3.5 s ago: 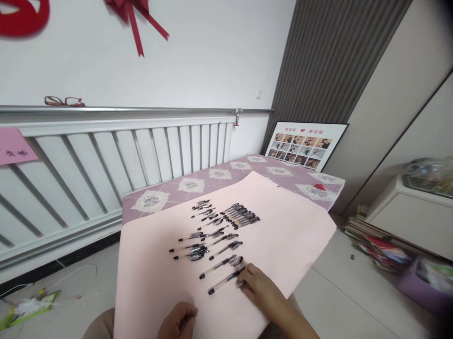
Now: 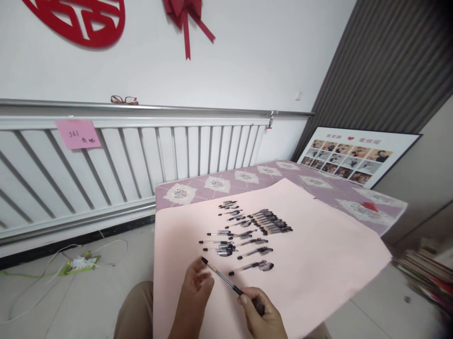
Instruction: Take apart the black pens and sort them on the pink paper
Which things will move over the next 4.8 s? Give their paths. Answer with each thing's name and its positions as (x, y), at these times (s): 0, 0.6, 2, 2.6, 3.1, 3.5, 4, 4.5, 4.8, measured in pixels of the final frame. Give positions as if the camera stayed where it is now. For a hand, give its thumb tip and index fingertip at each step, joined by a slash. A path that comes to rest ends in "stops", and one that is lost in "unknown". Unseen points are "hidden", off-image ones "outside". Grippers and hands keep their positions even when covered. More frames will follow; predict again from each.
black gel pen with clear barrel: (224, 278) (218, 286) (219, 289) (218, 287) (218, 288) (217, 285) (212, 282) stops
left hand: (211, 277)/(204, 262) (226, 289)/(223, 286) (229, 291)/(228, 291) (228, 288)/(226, 288) (226, 290)/(226, 288) (222, 283)/(220, 283) (219, 280)/(216, 279) stops
right hand: (240, 293)/(241, 297) (241, 300)/(240, 309) unknown

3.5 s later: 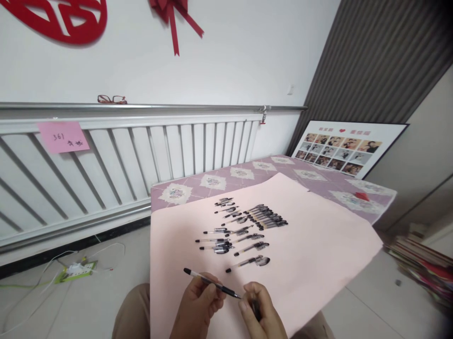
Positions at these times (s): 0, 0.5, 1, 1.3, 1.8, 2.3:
black gel pen with clear barrel: (212, 283) (207, 280) (206, 279) (206, 280) (207, 281) (220, 292)
clear and black pen cap: (256, 308) (251, 307) (247, 304) (246, 302) (246, 302) (243, 305)
left hand: (216, 281)/(214, 281) (213, 278)/(211, 277) (211, 276)/(209, 273) (212, 277)/(210, 275) (213, 278)/(211, 277) (229, 292)/(228, 294)
right hand: (241, 299)/(242, 293) (240, 302)/(237, 290) (240, 301)/(234, 293) (239, 300)/(234, 288) (240, 299)/(238, 300) (236, 301)/(231, 304)

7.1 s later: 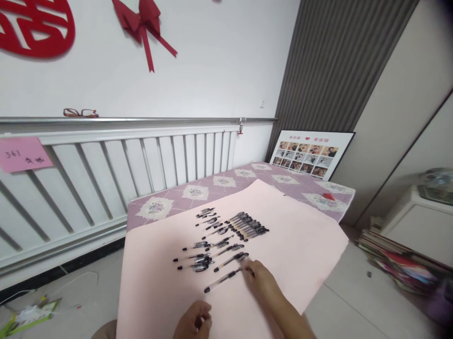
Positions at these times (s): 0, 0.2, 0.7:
clear and black pen cap: (247, 272) (245, 272) (244, 287)
right hand: (249, 270)/(245, 272) (244, 270)/(239, 269) (243, 287)/(239, 288)

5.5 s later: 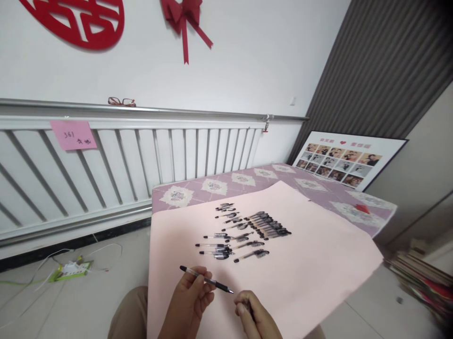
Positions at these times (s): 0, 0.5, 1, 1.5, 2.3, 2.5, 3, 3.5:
black gel pen with clear barrel: (207, 280) (205, 281) (203, 280) (209, 285) (210, 287) (212, 288) (210, 285) (205, 283)
clear and black pen cap: hidden hidden (252, 296) (254, 306) (248, 312) (245, 311) (250, 309) (245, 303)
left hand: (204, 273)/(202, 270) (203, 273)/(202, 271) (200, 273)/(199, 269) (208, 280)/(206, 273) (205, 280)/(204, 275) (207, 281)/(205, 276) (214, 281)/(208, 273) (210, 279)/(206, 275)

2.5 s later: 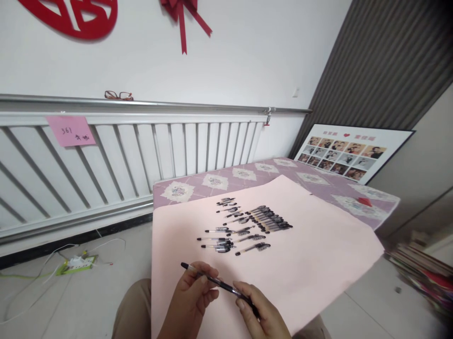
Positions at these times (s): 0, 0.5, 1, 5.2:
black gel pen with clear barrel: (214, 281) (214, 277) (208, 275) (284, 235)
left hand: (209, 274)/(207, 269) (216, 274)/(210, 267) (212, 272)/(208, 268) (232, 279)/(237, 278)
right hand: (239, 299)/(234, 290) (238, 291)/(238, 300) (244, 292)/(239, 292) (266, 255)/(259, 255)

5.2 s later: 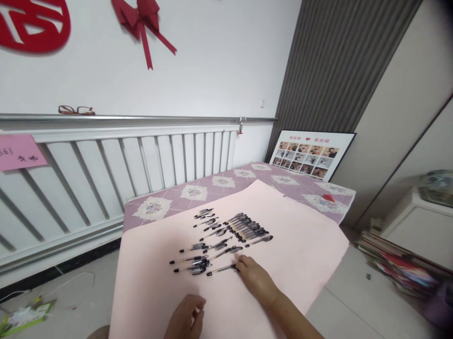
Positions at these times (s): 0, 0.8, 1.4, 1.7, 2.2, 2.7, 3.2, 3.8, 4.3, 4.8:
black gel pen with clear barrel: (222, 269) (231, 269) (219, 296) (203, 308) (190, 320) (193, 322) (192, 323) (174, 307) stops
clear and black pen cap: (238, 264) (246, 267) (246, 289) (230, 305) (218, 317) (223, 325) (226, 326) (213, 327) (207, 335) (210, 335)
left hand: (202, 305)/(208, 302) (228, 267)/(229, 269) (212, 299)/(216, 300) (196, 314)/(201, 317) (182, 327)/(189, 329) (183, 329)/(193, 331) (182, 326)/(194, 329) (172, 315)/(182, 311) (172, 302)/(174, 300) (170, 307)/(173, 301)
right hand: (239, 268)/(233, 269) (246, 268)/(240, 264) (232, 284)/(232, 289) (213, 297)/(219, 310) (200, 310)/(203, 315) (204, 314)/(210, 329) (207, 313)/(211, 327) (193, 317)/(198, 323) (188, 324)/(192, 323) (193, 318)/outside

